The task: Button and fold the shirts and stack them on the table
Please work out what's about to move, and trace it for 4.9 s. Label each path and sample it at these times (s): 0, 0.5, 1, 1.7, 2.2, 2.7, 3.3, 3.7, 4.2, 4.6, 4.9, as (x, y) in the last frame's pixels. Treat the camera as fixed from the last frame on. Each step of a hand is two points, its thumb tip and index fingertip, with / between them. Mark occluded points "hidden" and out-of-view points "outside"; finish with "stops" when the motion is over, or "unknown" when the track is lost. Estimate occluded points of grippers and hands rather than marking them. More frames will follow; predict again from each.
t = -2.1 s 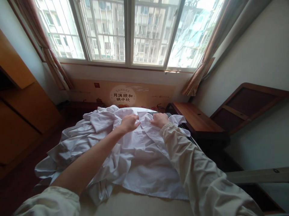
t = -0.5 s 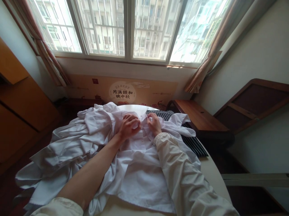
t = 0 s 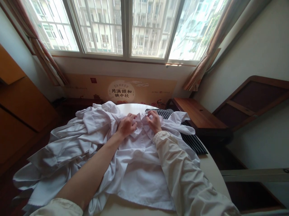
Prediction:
left hand: (136, 124)/(138, 118) (135, 122)/(136, 121) (136, 122)/(135, 119) (135, 122)/(136, 121) (132, 124)/(134, 123) (135, 121)/(135, 122) (138, 121)/(137, 121) (137, 119)/(136, 122) stops
right hand: (148, 117)/(147, 117) (149, 114)/(149, 115) (144, 121)/(146, 121) (140, 123)/(139, 122) (138, 120)/(141, 120) (137, 121)/(139, 122) (137, 121)/(139, 121) (138, 120)/(138, 119) stops

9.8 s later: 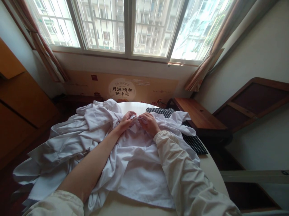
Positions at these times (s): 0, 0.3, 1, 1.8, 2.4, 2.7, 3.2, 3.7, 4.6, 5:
left hand: (138, 118)/(135, 115) (138, 118)/(138, 116) (139, 120)/(139, 116) (138, 123)/(136, 116) (135, 124)/(138, 117) (136, 124)/(137, 117) (139, 123)/(141, 121) (135, 113)/(134, 112) (136, 118)/(131, 121) (138, 122)/(137, 124)
right hand: (139, 119)/(137, 119) (140, 120)/(139, 119) (140, 119)/(140, 119) (140, 118)/(140, 119) (140, 118)/(140, 119) (139, 120)/(139, 120) (140, 118)/(141, 120) (143, 116)/(143, 114) (142, 118)/(142, 119) (139, 118)/(142, 121)

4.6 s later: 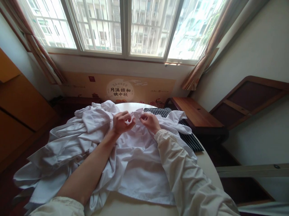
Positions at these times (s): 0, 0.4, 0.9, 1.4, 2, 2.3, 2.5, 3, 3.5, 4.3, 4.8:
left hand: (134, 119)/(129, 122) (137, 123)/(135, 124) (137, 117)/(136, 120) stops

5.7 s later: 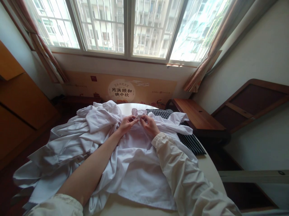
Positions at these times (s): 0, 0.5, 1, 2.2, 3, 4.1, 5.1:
left hand: (139, 120)/(139, 120) (135, 115)/(135, 118) (137, 118)/(136, 115) (141, 127)/(142, 127) (140, 131)/(140, 130) (143, 133)/(142, 130) (143, 128)/(141, 128)
right hand: (140, 119)/(140, 120) (138, 125)/(142, 124) (143, 120)/(143, 122) (144, 116)/(142, 116) (141, 129)/(143, 130) (144, 127)/(144, 128) (142, 128)/(142, 129)

